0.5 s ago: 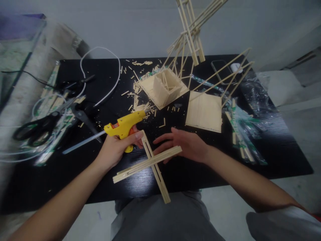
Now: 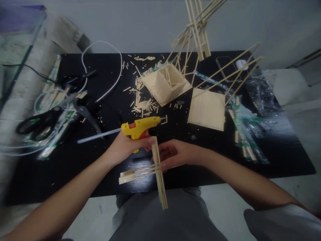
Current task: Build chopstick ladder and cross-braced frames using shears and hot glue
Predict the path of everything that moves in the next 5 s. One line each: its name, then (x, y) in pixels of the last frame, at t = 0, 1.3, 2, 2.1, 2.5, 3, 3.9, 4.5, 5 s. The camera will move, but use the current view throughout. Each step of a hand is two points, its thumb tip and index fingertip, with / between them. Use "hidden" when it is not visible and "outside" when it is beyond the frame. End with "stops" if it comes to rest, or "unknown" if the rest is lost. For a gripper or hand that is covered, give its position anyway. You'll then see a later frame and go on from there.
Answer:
yellow hot glue gun: (140, 127) (133, 135) (135, 136) (135, 136) (135, 136) (136, 136) (136, 138) stops
cross-shaped chopstick frame: (157, 169) (168, 126) stops
left hand: (157, 143)/(148, 137) (145, 138)/(141, 140) (145, 140)/(139, 145) (145, 140)/(139, 145) (145, 140)/(139, 145) (146, 140)/(141, 143) (146, 142)/(143, 143) (145, 142)/(141, 143) (146, 142)/(141, 144)
right hand: (158, 172)/(152, 163) (169, 126)/(168, 125) (168, 127)/(168, 125) (169, 127)/(168, 125) (169, 127)/(168, 126) (169, 127)/(169, 126) (170, 125)/(170, 125) stops

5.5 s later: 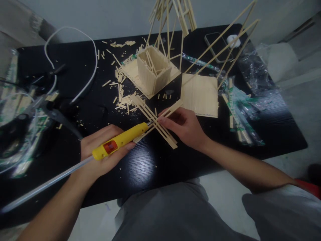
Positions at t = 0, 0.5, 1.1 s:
yellow hot glue gun: (120, 141) (117, 141) (113, 138)
cross-shaped chopstick frame: (156, 123) (157, 121) (160, 128)

